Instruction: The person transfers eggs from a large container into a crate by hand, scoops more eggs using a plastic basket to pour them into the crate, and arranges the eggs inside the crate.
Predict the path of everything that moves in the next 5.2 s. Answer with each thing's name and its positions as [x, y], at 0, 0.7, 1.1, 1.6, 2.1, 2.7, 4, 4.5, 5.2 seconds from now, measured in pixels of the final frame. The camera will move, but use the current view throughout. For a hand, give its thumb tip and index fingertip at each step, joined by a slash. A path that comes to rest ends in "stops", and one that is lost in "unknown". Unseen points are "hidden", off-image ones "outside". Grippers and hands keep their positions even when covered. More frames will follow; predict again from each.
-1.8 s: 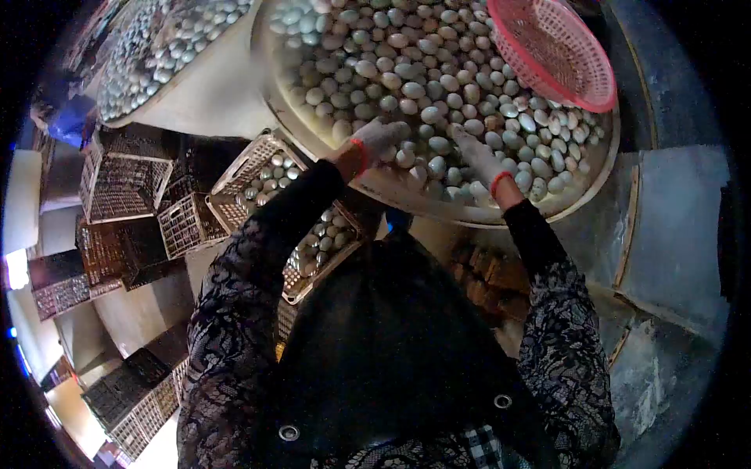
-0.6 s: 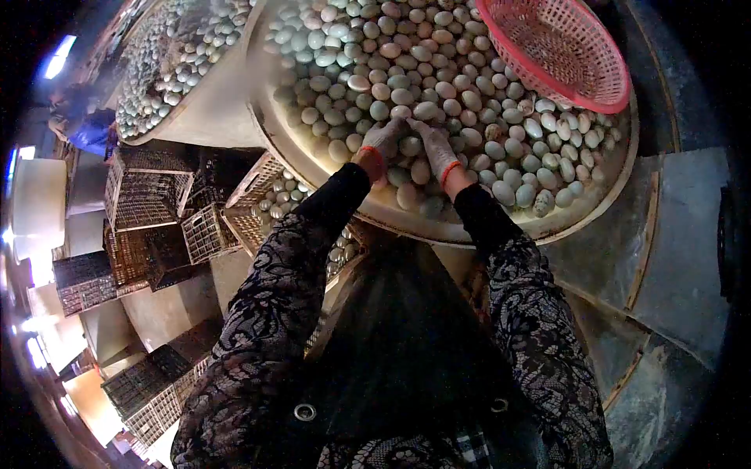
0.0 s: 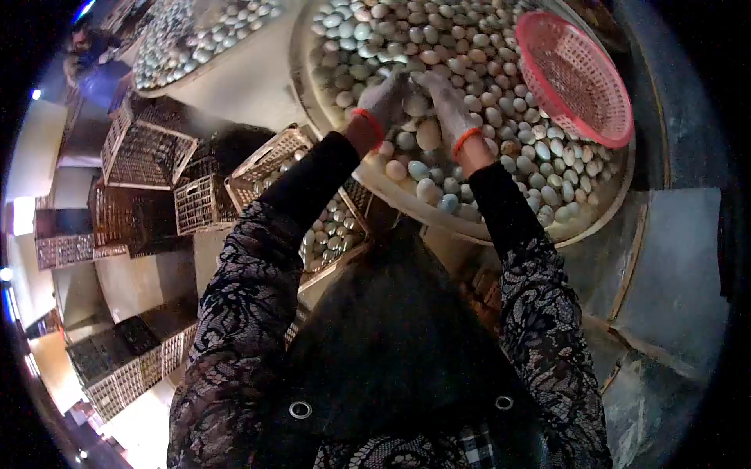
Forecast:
handful of pale eggs: [413, 100] [275, 191] [327, 218] [334, 210] hidden hidden hidden hidden hidden
handful of pale eggs: hidden hidden hidden hidden [426, 137] [439, 128] [451, 84] [256, 135] [297, 163]
left hand: [410, 83]/[407, 81] [263, 181]/[271, 183] [319, 206]/[314, 209] [333, 212]/[320, 200] [395, 115]/[399, 112] [440, 112]/[422, 113] [452, 66]/[434, 65] [230, 132]/[238, 124] [280, 155]/[284, 159]
right hand: [425, 76]/[416, 78] [265, 181]/[265, 181] [327, 211]/[338, 207] [335, 215]/[336, 207] [455, 146]/[451, 125] [445, 122]/[445, 126] [479, 74]/[462, 72] [255, 116]/[254, 120] [292, 153]/[300, 149]

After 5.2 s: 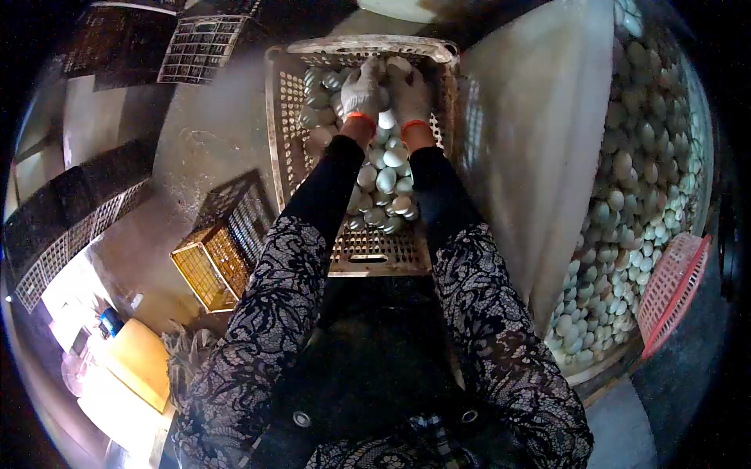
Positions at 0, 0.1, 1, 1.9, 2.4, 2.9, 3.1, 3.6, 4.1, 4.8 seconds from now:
red plastic basket: [672, 291] [672, 291] [672, 291] [673, 353] [662, 306] [661, 313] [651, 318] [636, 340] [623, 343] [625, 310]
left hand: [376, 61]/[372, 65] [375, 61]/[365, 64] [644, 262]/[664, 251] unknown
right hand: [393, 68]/[401, 67] [392, 71]/[411, 68] [645, 351]/[668, 351] [649, 422]/[660, 400] [636, 358]/[648, 335] [642, 398]/[651, 376] [635, 379]/[641, 357] [614, 382]/[630, 361] [619, 370]/[634, 352] [616, 222]/[627, 207]

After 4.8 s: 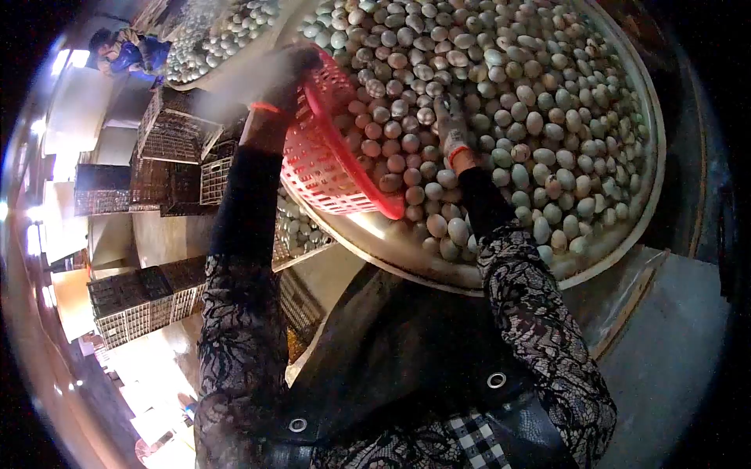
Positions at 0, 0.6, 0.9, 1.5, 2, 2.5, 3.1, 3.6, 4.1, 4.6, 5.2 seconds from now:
red plastic basket: [337, 143] [331, 132] [324, 130] [326, 134] [331, 132] [326, 136] [324, 138] [332, 138] stops
batch of wet eggs: [381, 143] [371, 137] [361, 144] [364, 133] [366, 137] [367, 141] [355, 142] [357, 135] [365, 138] [351, 138] [371, 136]
left hand: [307, 51]/[314, 58] [303, 56]/[310, 58] [273, 65]/[281, 55] [256, 83]/[266, 73] [281, 71]/[288, 74] [252, 89]/[260, 78] [244, 99]/[254, 87] [265, 107]/[269, 96] [267, 102]/[272, 98] [266, 111]/[274, 101] [253, 123]/[263, 113]
right hand: [438, 116]/[437, 98] [393, 122]/[398, 101] [375, 117]/[381, 103] [410, 99]/[413, 93] [404, 81]/[403, 74] [366, 98]/[362, 97] [345, 120]/[343, 107] [419, 112]/[428, 99] [380, 93]/[376, 87] [348, 146]/[343, 130] [414, 159]/[431, 171]

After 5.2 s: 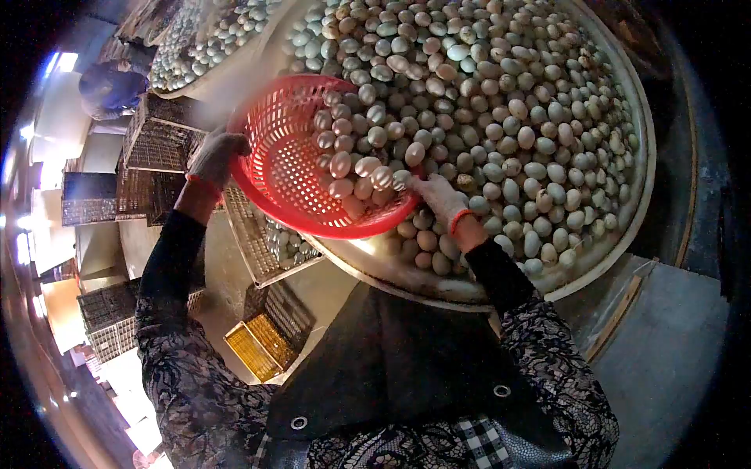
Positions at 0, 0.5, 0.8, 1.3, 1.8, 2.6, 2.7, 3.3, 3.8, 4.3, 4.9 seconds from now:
red plastic basket: [324, 157] [326, 157] [327, 154] [290, 155] [190, 233] [243, 225] [249, 220] [255, 205] [259, 211] [260, 212] [255, 221]
batch of wet eggs: [364, 152] [369, 141] [367, 133] [328, 129] [198, 228] [259, 219] [265, 214] [267, 205] [271, 205] [276, 205] [279, 209]
left hand: [246, 144]/[255, 133] [238, 154]/[251, 118] [233, 161]/[243, 128] [178, 171]/[184, 152] [117, 250]/[121, 232] [190, 238]/[190, 221] [196, 232]/[197, 215] [210, 197]/[211, 185] [222, 195]/[218, 191] [231, 182]/[229, 176] [231, 189]/[229, 189]
right hand: [408, 177]/[424, 187] [406, 183]/[414, 185] [411, 179]/[419, 169] [376, 182]/[397, 167] [224, 261]/[234, 239] [295, 242]/[297, 232] [305, 242]/[307, 233] [295, 236]/[297, 231] [296, 240]/[298, 237] [296, 245]/[297, 245] [293, 251]/[292, 255]

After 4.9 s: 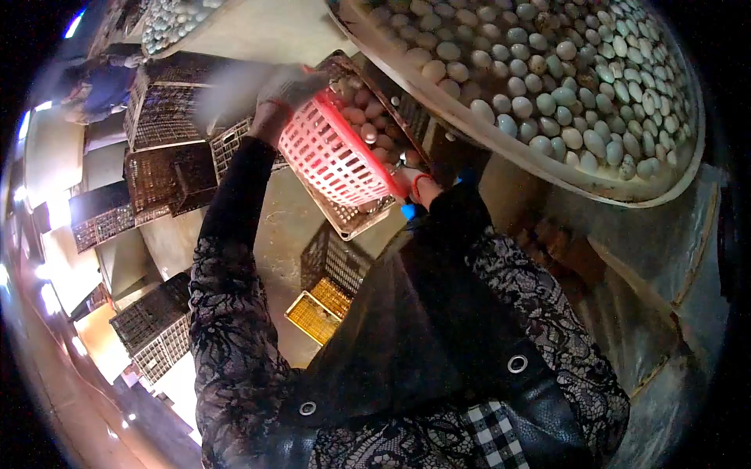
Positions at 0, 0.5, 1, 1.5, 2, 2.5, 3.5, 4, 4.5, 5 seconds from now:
red plastic basket: [337, 147] [340, 138] [329, 154] [330, 158] [230, 179] outside [524, 6] stops
small handful of eggs: hidden hidden hidden hidden hidden hidden hidden [384, 153] [368, 129] [329, 114]
small handful of eggs: hidden hidden hidden hidden hidden hidden hidden [346, 190] [349, 144] [324, 134]
left hand: [323, 86]/[313, 92] [327, 50]/[323, 60] [286, 90]/[282, 101] [318, 66]/[317, 64] [123, 197]/[117, 174] [313, 139]/[312, 125] [385, 176]/[380, 159] [363, 200]/[361, 182] [365, 150]/[366, 128] [322, 138]/[307, 124]
right hand: [390, 179]/[388, 185] [392, 182]/[391, 191] [386, 192]/[388, 200] [395, 207]/[399, 212] [339, 167]/[336, 172] [561, 82]/[565, 56] [596, 100]/[608, 81] [386, 173]/[383, 169] [369, 142]/[372, 119] [332, 130]/[332, 102]

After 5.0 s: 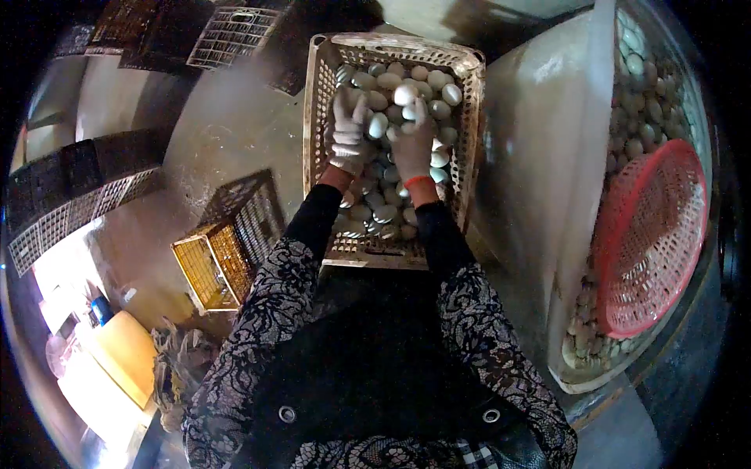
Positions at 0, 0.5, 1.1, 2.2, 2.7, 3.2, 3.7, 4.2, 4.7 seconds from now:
red plastic basket: [651, 238] [651, 238] [651, 238] [651, 238] [570, 206] [603, 248] [586, 229] [589, 250] [582, 254]
small handful of eggs: [401, 108] [377, 69] [402, 78] hidden hidden hidden hidden hidden hidden
small handful of eggs: [368, 120] [355, 78] [355, 72] hidden hidden hidden hidden hidden hidden
left hand: [360, 119]/[361, 91] [365, 91]/[343, 63] [379, 84]/[393, 62] [371, 130]/[378, 108] [427, 165]/[449, 150] [569, 122]/[559, 86] [638, 171]/[640, 144] [636, 193]/[624, 189] [625, 223]/[617, 202]
right hand: [387, 128]/[417, 98] [394, 90]/[385, 54] [410, 96]/[409, 67] [414, 134]/[423, 104] [533, 244]/[545, 231] [561, 292]/[566, 278] [558, 292]/[566, 282] [532, 269]/[539, 259] [522, 274]/[527, 265]

